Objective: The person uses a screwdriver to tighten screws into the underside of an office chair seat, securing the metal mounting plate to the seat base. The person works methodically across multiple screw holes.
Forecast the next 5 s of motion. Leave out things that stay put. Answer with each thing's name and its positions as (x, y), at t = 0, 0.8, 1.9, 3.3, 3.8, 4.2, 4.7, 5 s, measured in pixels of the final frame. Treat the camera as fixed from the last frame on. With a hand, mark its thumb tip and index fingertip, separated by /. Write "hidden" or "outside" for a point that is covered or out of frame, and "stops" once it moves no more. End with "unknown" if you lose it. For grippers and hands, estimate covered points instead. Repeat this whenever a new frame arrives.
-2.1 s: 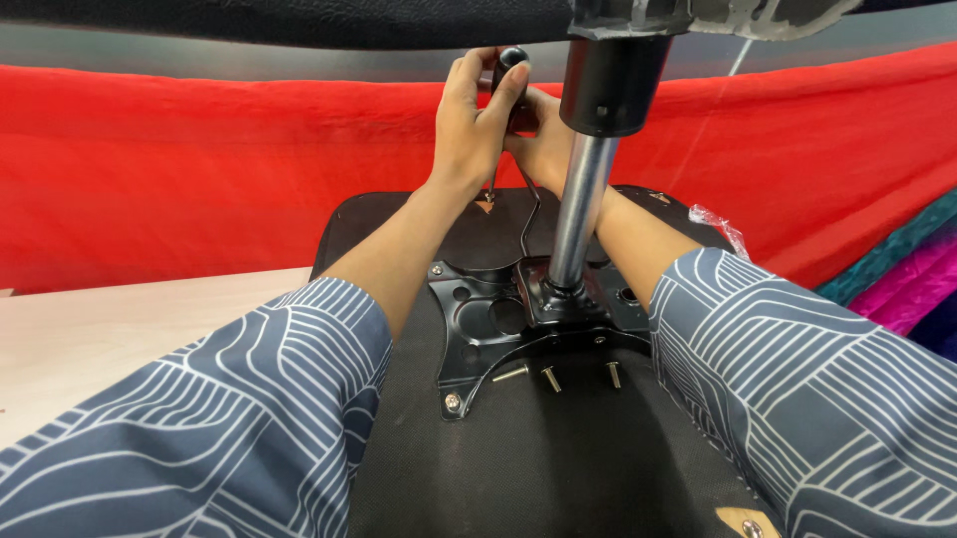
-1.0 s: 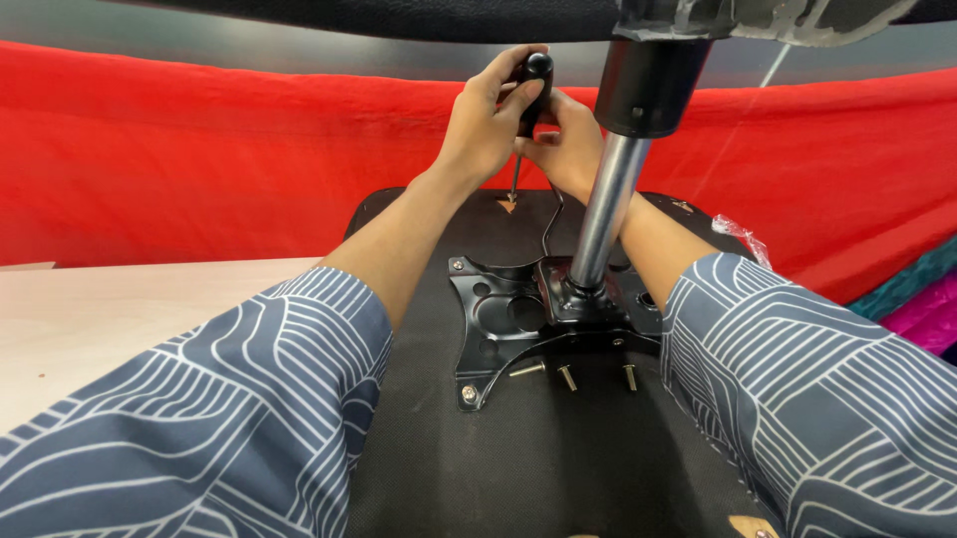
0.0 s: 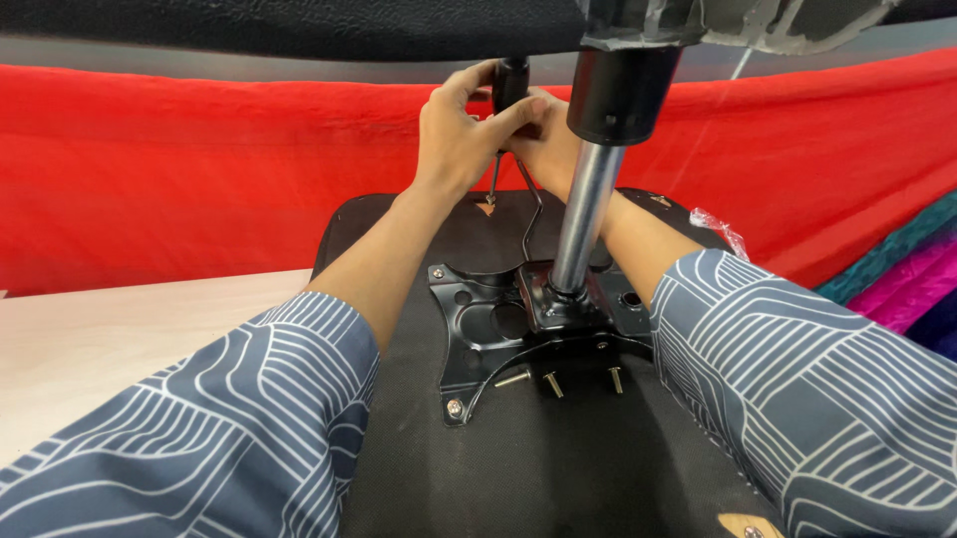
left hand: (531, 105)/(503, 67) (527, 83)/(495, 76) (528, 70)/(516, 79) (539, 84)/(494, 79) (522, 75)/(506, 66) (510, 76)/(506, 69) (530, 81)/(504, 79) (500, 81)/(506, 74)
right hand: (496, 136)/(497, 103) (495, 120)/(519, 70) (491, 122)/(503, 96) (493, 132)/(499, 109) (498, 129)/(506, 107) (491, 127)/(504, 105) (492, 124)/(510, 91) (489, 128)/(500, 86)

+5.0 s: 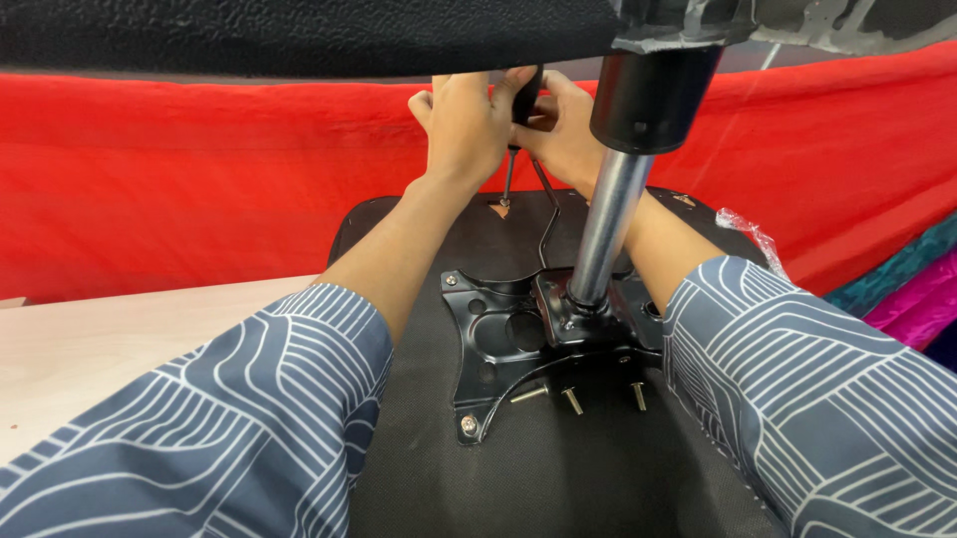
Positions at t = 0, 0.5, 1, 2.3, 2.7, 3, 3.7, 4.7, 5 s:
black-handled screwdriver: (522, 112) (506, 118) (500, 123) (523, 119) (522, 117) (527, 122) (528, 120) (523, 113) (555, 124)
left hand: (516, 82)/(522, 75) (533, 86)/(498, 92) (525, 96)/(506, 95) (564, 108)/(529, 74) (532, 93)/(532, 81) (565, 108)/(531, 57) (545, 72)/(543, 74) (559, 66)/(529, 61) (564, 95)/(520, 60)
right hand: (504, 129)/(516, 87) (503, 145)/(522, 80) (498, 148)/(501, 124) (508, 144)/(516, 128) (519, 137)/(526, 87) (513, 138)/(531, 115) (517, 127)/(535, 91) (517, 130)/(526, 101) (533, 129)/(544, 119)

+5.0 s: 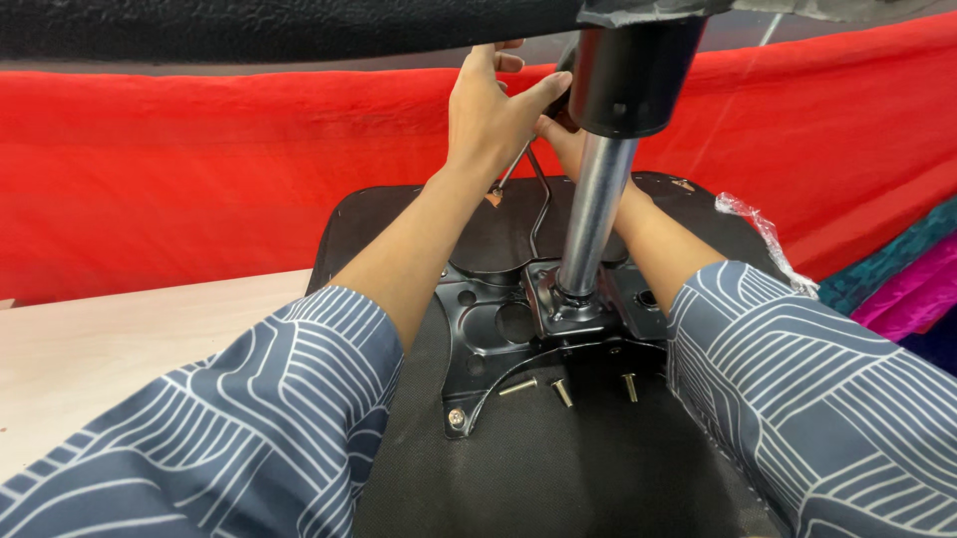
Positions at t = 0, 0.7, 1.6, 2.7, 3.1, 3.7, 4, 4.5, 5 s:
black-handled screwdriver: (550, 111) (508, 107) (508, 110) (511, 101) (513, 110) (525, 112) (513, 110) (516, 95) (511, 94)
left hand: (559, 80)/(512, 44) (541, 61)/(532, 67) (541, 94)/(517, 49) (548, 85)/(531, 28) (536, 95)/(533, 36) (552, 78)/(539, 38) (513, 90)/(513, 47) (532, 62)/(527, 27) (511, 34)/(516, 36)
right hand: (527, 116)/(539, 105) (503, 135)/(507, 103) (495, 141)/(495, 106) (494, 126)/(494, 82) (508, 143)/(496, 86) (500, 147)/(507, 107) (510, 141)/(503, 98) (495, 130)/(524, 76) (515, 105)/(515, 71)

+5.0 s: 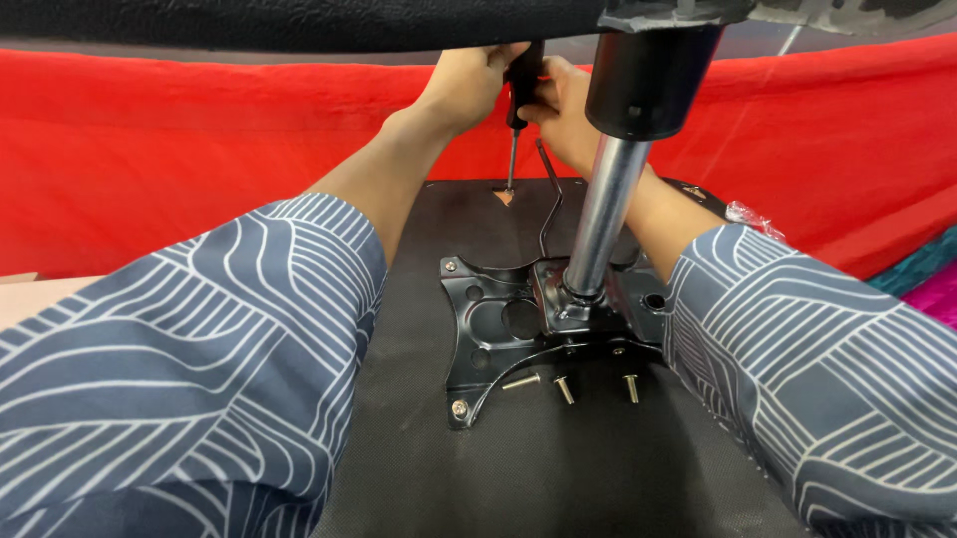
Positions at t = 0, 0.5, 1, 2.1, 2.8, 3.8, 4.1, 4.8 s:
left hand: (521, 39)/(526, 41) (520, 48)/(507, 55) (504, 53)/(512, 59) (535, 50)/(515, 39) (552, 49)/(556, 51) (519, 57)/(502, 77) (518, 41)/(508, 57) (517, 43)/(522, 48)
right hand: (524, 108)/(524, 75) (509, 110)/(502, 72) (507, 105)/(507, 80) (501, 118)/(513, 75) (517, 117)/(532, 78) (499, 114)/(504, 71) (514, 116)/(510, 70) (506, 96)/(523, 60)

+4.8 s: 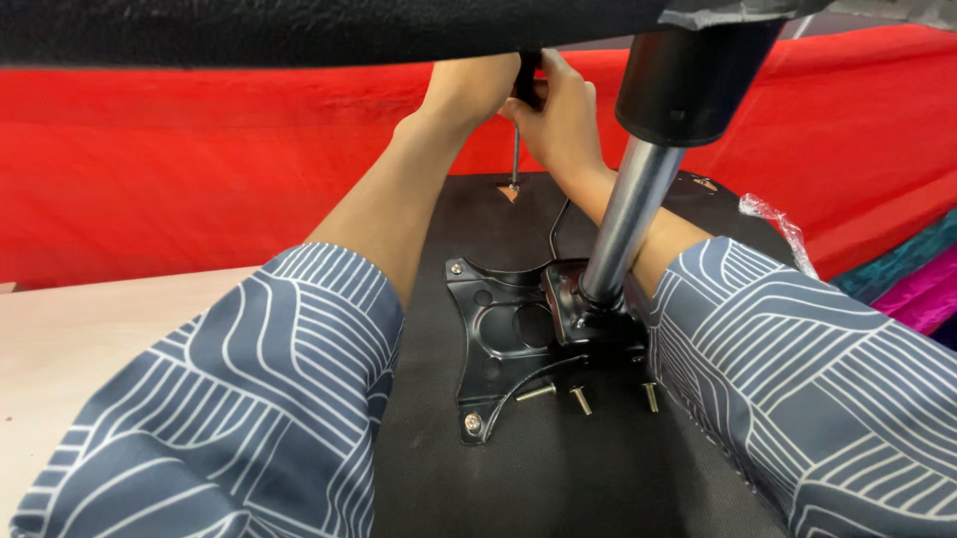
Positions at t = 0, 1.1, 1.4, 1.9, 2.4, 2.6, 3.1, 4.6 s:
black-handled screwdriver: (523, 93) (744, 209) (757, 203) (793, 196) (787, 196) (771, 206) (768, 219) (733, 83)
black office chair with metal plate and column: (586, 351) (604, 336) (643, 290) (797, 316) stops
silver screw: (652, 396) (652, 396) (652, 396) (712, 327) (764, 269) (770, 191) (640, 175) (675, 169)
left hand: (511, 39)/(517, 45) (564, 145)/(623, 180) (595, 134)/(652, 169) (728, 309)/(716, 301) (729, 283)/(736, 259) (727, 191)/(739, 174) (624, 177)/(623, 169) (627, 177)/(625, 158)
right hand: (500, 98)/(518, 58) (752, 185)/(747, 194) (704, 186)/(744, 193) (782, 138)/(773, 188) (800, 138)/(769, 186) (785, 153)/(740, 206) (768, 172)/(740, 225) (721, 89)/(726, 66)

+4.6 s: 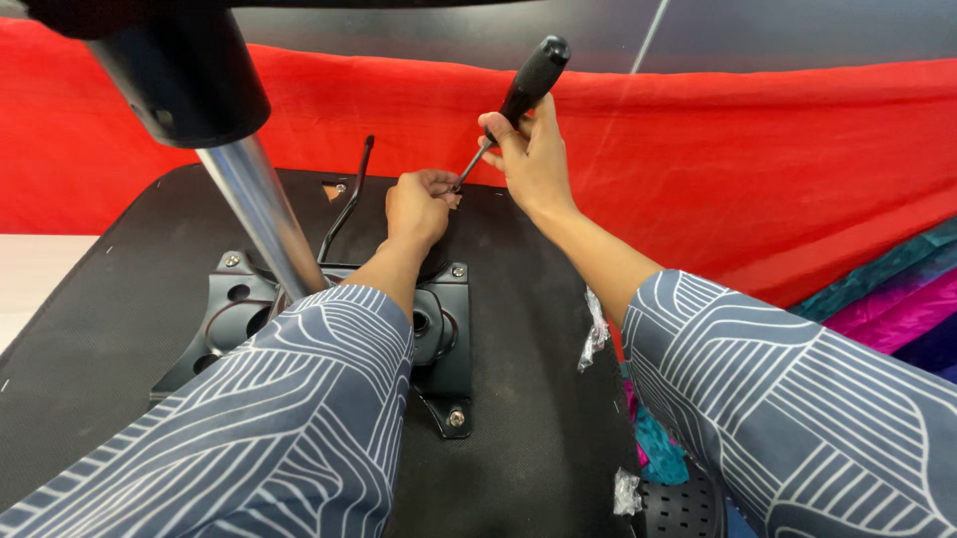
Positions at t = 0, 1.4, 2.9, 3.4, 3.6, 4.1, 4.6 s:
black-handled screwdriver: (511, 111) (490, 118) (504, 133) (509, 134) (518, 131) (505, 119) (511, 123)
right hand: (490, 115)/(510, 93) (470, 120)/(491, 107) (488, 135)/(500, 123) (494, 137)/(506, 127) (500, 134)/(509, 124) (488, 119)/(500, 110) (489, 124)/(503, 114)

